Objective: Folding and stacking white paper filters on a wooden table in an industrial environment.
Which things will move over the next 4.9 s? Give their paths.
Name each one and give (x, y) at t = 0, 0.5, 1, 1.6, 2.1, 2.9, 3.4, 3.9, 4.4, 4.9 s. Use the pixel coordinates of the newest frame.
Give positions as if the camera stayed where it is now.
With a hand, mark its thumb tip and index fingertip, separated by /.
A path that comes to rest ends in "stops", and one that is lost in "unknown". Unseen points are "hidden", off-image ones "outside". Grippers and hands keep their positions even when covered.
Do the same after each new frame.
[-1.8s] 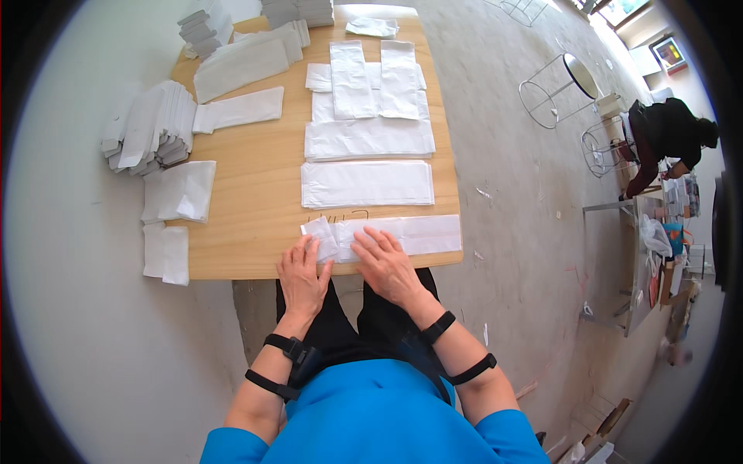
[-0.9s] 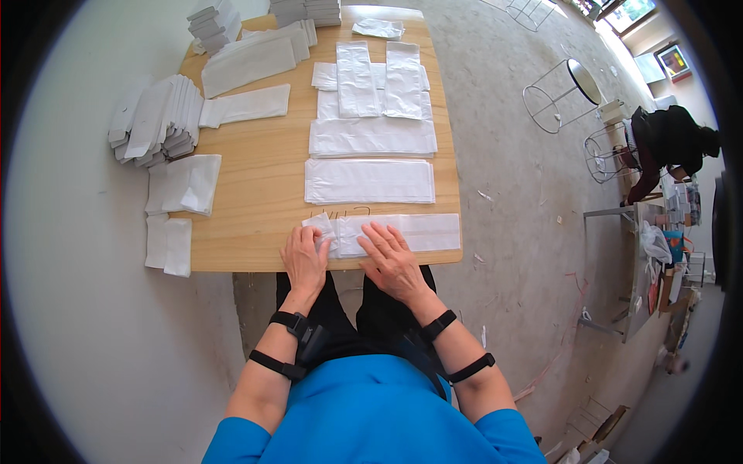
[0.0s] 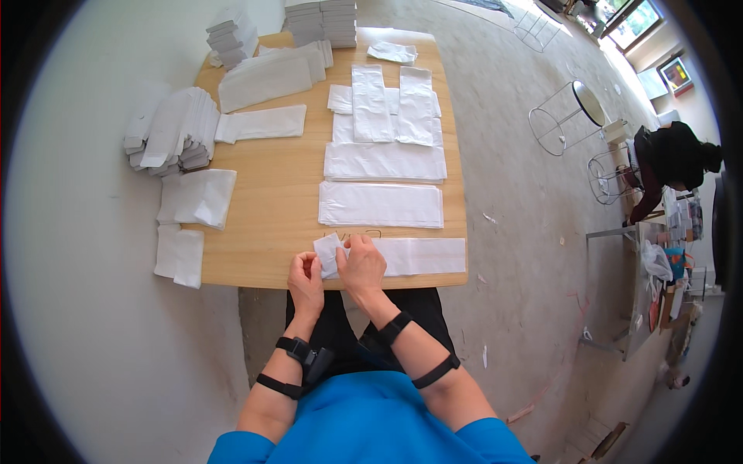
folded white paper filter bundle: (390, 256) (393, 257) (403, 257) (405, 258) (402, 257) (403, 258) (407, 251) (403, 250) (406, 249) (378, 250)
left hand: (317, 257)/(315, 257) (309, 267)/(304, 258) (351, 284)/(361, 262) (351, 283)/(354, 256) (360, 283)/(365, 232) (342, 256)/(338, 253) (381, 256)/(375, 252) (385, 251)/(368, 251) (388, 257)/(368, 255) (355, 241)/(360, 247)
right hand: (343, 248)/(349, 248) (354, 248)/(359, 250) (414, 254)/(421, 244) (418, 260)/(429, 237) (403, 277)/(395, 237) (424, 253)/(423, 250) (444, 254)/(452, 249) (433, 240)/(439, 240) (445, 252)/(454, 252) (368, 273)/(374, 256)

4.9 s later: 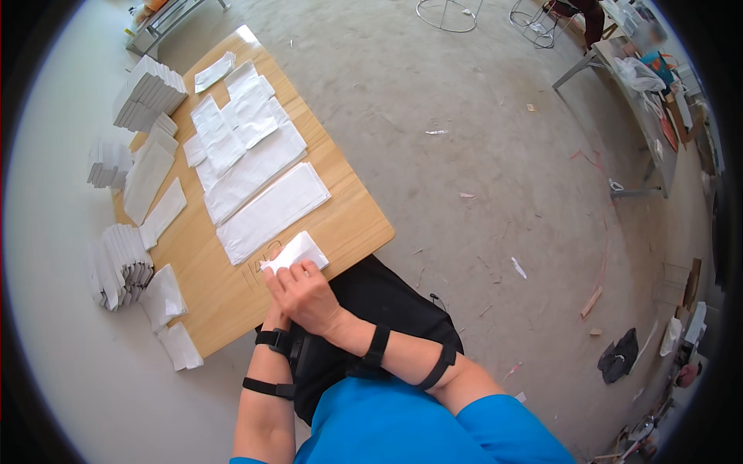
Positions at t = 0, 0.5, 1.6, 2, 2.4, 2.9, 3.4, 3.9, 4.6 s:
folded white paper filter bundle: (300, 254) (326, 239) (300, 262) (298, 264) (295, 266) (304, 258) (317, 253) (319, 253) (310, 256)
left hand: (288, 253)/(298, 255) (310, 254)/(303, 260) (246, 294)/(241, 289) (278, 297)/(271, 288) (278, 298)/(271, 286) (308, 282)/(300, 270) (325, 280)/(306, 255) (333, 282)/(314, 254) (322, 283)/(306, 260)
right hand: (279, 289)/(274, 272) (358, 220)/(359, 217) (298, 271)/(297, 265) (290, 280)/(296, 269) (300, 266)/(306, 263) (355, 218)/(357, 221) (373, 209)/(376, 213) (371, 211)/(374, 215) (356, 216)/(359, 219)

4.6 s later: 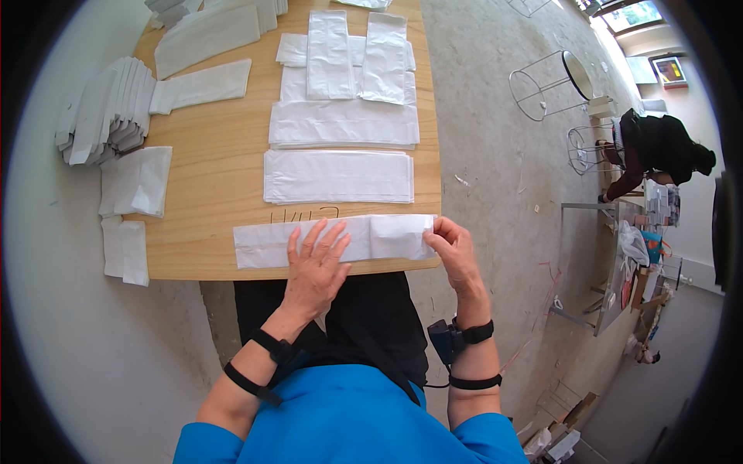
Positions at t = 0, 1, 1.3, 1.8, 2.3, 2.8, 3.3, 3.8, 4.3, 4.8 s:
folded white paper filter bundle: (354, 239) (335, 237) (331, 239) (331, 239) (334, 237) (334, 237) (367, 239) stops
left hand: (347, 270)/(347, 240) (249, 250)/(227, 239) (315, 268)/(305, 205) (305, 265)/(304, 212) (250, 247)/(233, 245) (247, 242)/(238, 243) (290, 237)/(269, 224) (296, 239)/(277, 226) (351, 250)/(342, 231) (321, 247)/(327, 238)
right hand: (425, 231)/(424, 235) (321, 249)/(325, 240) (350, 258)/(337, 213) (353, 260)/(340, 223) (338, 239)/(342, 224) (335, 243)/(339, 225) (319, 248)/(325, 239) (338, 241)/(336, 238) (361, 236)/(366, 230) (371, 235)/(375, 230)

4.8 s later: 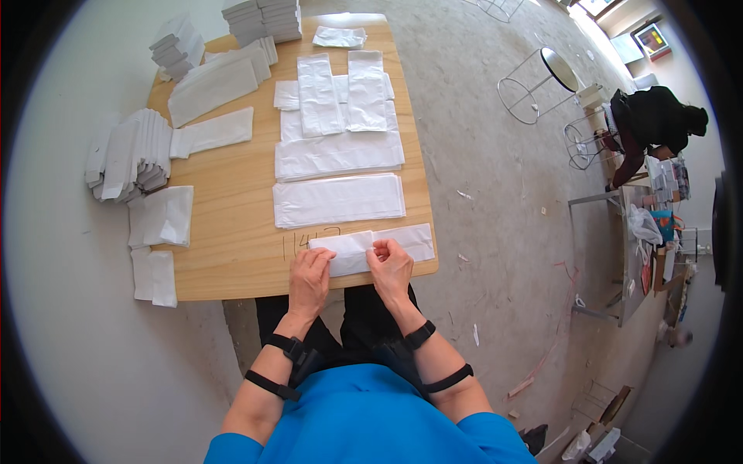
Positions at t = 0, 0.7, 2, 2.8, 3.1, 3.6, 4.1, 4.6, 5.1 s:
folded white paper filter bundle: (370, 249) (370, 250) (393, 247) stops
long white paper filter: (339, 200) (339, 200) (342, 204) (340, 199) (314, 206) (308, 248) (303, 255) (313, 254) (313, 254)
left hand: (328, 263)/(332, 255) (316, 263)/(319, 254) (277, 256)/(281, 253) (296, 200)/(285, 206) (281, 204)/(289, 202) (245, 256)/(253, 251) (242, 256)/(247, 256) (255, 255)/(255, 260) (259, 255)/(257, 260)
right hand: (372, 250)/(376, 246) (386, 251)/(392, 240) (318, 210)/(325, 205) (314, 212)/(325, 211) (373, 205)/(343, 204) (377, 226)/(360, 223) (368, 238)/(365, 234) (367, 236)/(373, 233) (367, 237)/(373, 234)

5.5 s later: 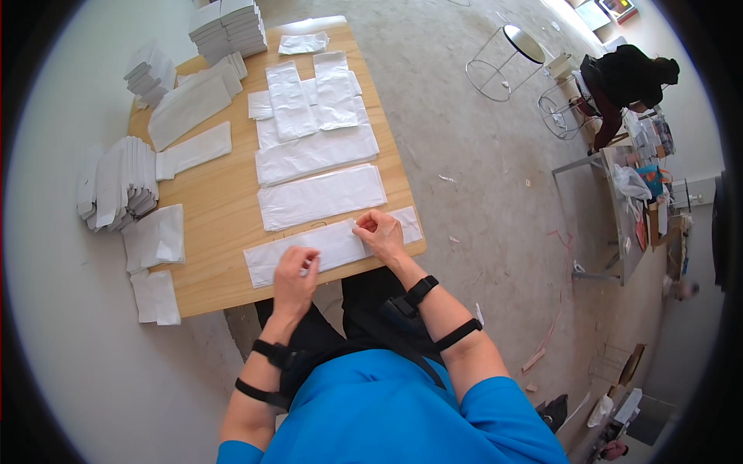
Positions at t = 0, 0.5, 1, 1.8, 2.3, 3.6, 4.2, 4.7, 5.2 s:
folded white paper filter bundle: (399, 227) (399, 227) (399, 227) (399, 227) (399, 227) (399, 227) (399, 227) (358, 241) (368, 235)
long white paper filter: (305, 252) (304, 254) (302, 254) (301, 255) (299, 256) (303, 255) (299, 255) (289, 259) (293, 259)
left hand: (315, 260)/(314, 256) (346, 258)/(348, 250) (350, 260)/(347, 249) (345, 250)/(341, 250) (345, 251)/(339, 245) (340, 242)/(335, 247) (250, 270)/(256, 272) (348, 253)/(347, 249) (361, 252)/(355, 227)
right hand: (355, 229)/(361, 225) (368, 251)/(364, 249) (364, 264)/(358, 257) (359, 267)/(358, 250) (354, 265)/(349, 242) (369, 247)/(383, 221) (363, 244)/(372, 223) (407, 229)/(411, 223) (414, 229)/(421, 229)

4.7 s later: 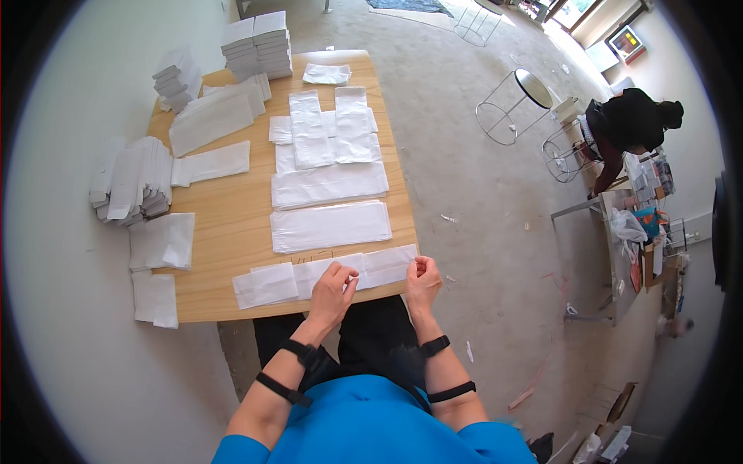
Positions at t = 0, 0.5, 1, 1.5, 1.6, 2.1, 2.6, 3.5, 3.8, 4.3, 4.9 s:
folded white paper filter bundle: (367, 270) (373, 269) (343, 269) (336, 274) (335, 275) (324, 276) (322, 277) (339, 277) (333, 278) (336, 277) (349, 273)
long white paper filter: (296, 281) (298, 281) (282, 283) (276, 283) (275, 283) (280, 281) (284, 282) (356, 268) (354, 269) (355, 272) (361, 268)
left hand: (353, 281)/(352, 277) (364, 281)/(361, 257) (335, 268)/(324, 261) (316, 267)/(301, 258) (317, 267)/(301, 258) (275, 277)/(264, 268) (247, 296)/(243, 304) unknown
right hand: (409, 264)/(414, 259) (416, 264)/(422, 265) (340, 286)/(345, 277) (376, 262)/(379, 265) (372, 263)/(376, 265) (365, 265)/(372, 265) (340, 300)/(342, 300) (406, 245)/(404, 248) (407, 246)/(405, 249) (411, 248)/(412, 251) (333, 268)/(330, 263)

